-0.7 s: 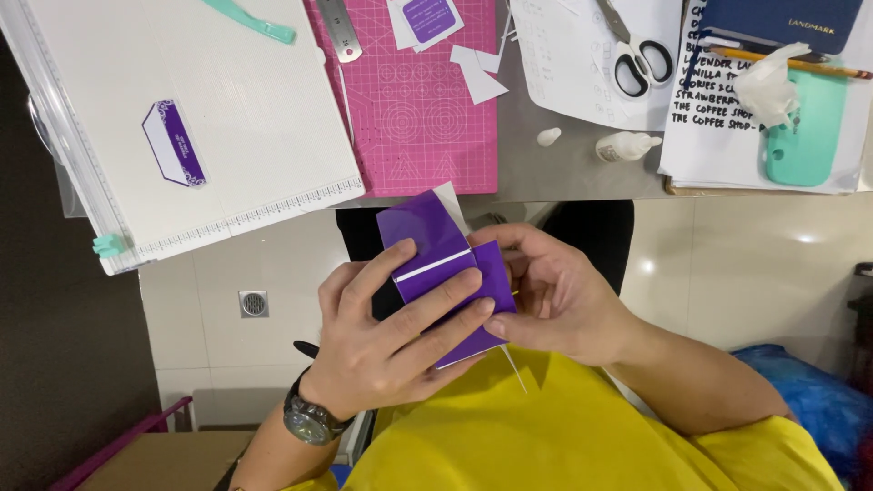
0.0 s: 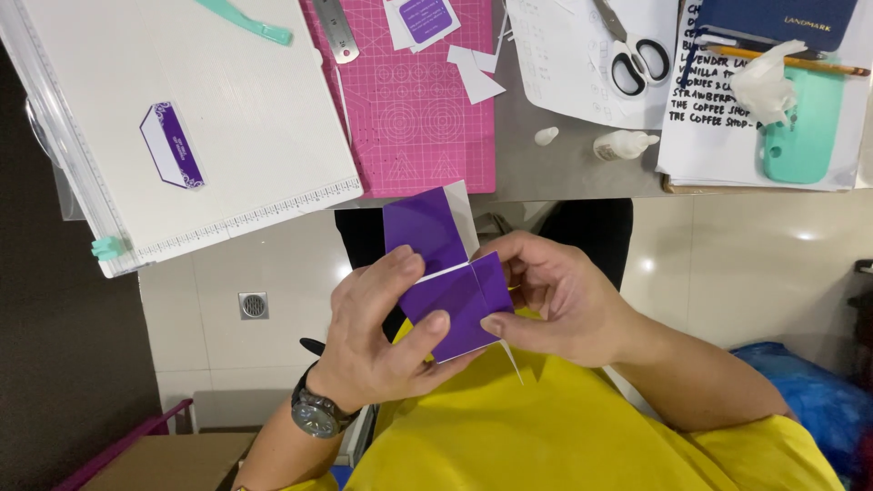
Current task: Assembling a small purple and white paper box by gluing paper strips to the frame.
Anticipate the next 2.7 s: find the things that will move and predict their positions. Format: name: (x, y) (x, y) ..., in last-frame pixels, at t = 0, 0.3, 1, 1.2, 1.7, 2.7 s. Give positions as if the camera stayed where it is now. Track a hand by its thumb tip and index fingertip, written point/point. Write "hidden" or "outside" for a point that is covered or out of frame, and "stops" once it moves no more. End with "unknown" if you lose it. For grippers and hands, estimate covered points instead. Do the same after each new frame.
left hand: (484, 342)/(441, 315) (486, 341)/(453, 306) (488, 335)/(470, 300) (487, 338)/(473, 299) (482, 332)/(461, 291) (481, 321)/(451, 281)
right hand: (484, 325)/(473, 275) (483, 312)/(488, 290) (478, 289)/(494, 278) (479, 274)/(490, 272) (475, 285)/(493, 285) (486, 324)/(498, 314)

